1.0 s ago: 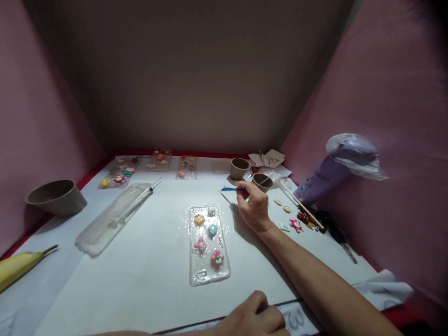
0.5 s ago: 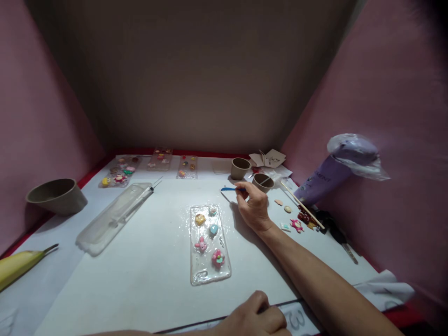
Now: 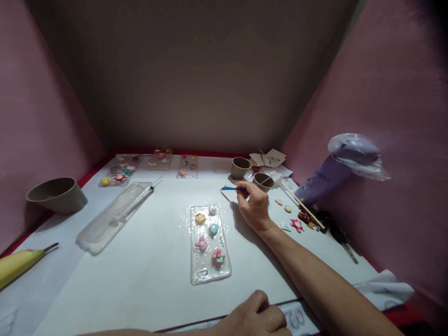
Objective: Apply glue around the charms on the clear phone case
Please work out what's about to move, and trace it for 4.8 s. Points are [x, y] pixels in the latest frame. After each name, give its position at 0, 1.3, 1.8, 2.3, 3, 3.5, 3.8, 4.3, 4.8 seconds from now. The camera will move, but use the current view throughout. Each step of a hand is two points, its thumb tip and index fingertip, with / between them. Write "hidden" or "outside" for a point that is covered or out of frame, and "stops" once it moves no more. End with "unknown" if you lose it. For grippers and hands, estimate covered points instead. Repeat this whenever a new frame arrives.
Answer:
blue plastic spatula: [232, 188] [233, 188] [228, 188] [212, 202] stops
right hand: [242, 190]/[234, 186] [242, 191]/[235, 187] [237, 188]/[237, 184] [223, 204]/[217, 200] stops

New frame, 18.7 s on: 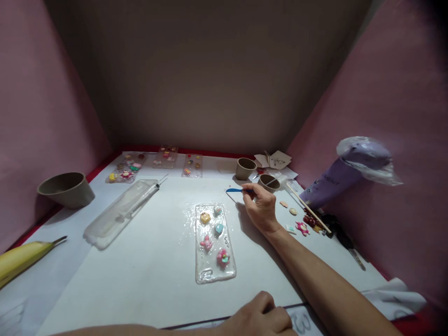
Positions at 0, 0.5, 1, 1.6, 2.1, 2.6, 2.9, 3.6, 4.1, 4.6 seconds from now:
blue plastic spatula: [238, 189] [239, 189] [238, 190] [238, 190] [236, 190] [217, 198] stops
right hand: [247, 192]/[241, 188] [249, 191]/[244, 186] [248, 192]/[242, 188] [247, 192]/[241, 188] [245, 191]/[243, 187] [226, 199]/[221, 194] [225, 202]/[219, 197] stops

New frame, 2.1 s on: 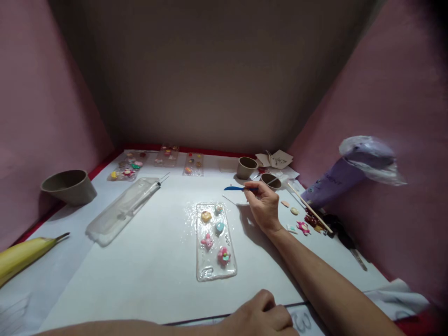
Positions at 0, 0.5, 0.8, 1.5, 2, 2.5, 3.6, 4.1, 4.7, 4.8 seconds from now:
blue plastic spatula: [237, 189] [217, 197] [216, 199] [217, 200] [217, 199] [217, 200] [218, 199] [237, 186] stops
right hand: [246, 189]/[244, 186] [227, 198]/[222, 193] [226, 200]/[220, 196] [226, 201]/[220, 197] [227, 201]/[221, 196] [227, 201]/[221, 198] [228, 200]/[223, 196] [247, 188]/[242, 184] [251, 189]/[246, 183] [251, 188]/[246, 183]

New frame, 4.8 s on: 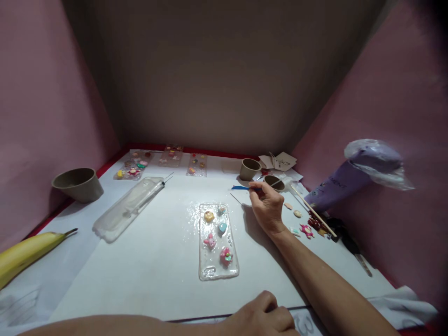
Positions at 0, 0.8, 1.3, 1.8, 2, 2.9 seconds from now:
blue plastic spatula: [243, 188] [245, 189] [241, 189] [242, 188] [240, 189] [217, 200]
right hand: [254, 189]/[250, 184] [254, 191]/[250, 186] [251, 191]/[245, 187] [252, 191]/[247, 186] [249, 190]/[247, 186] [227, 201]/[220, 196]

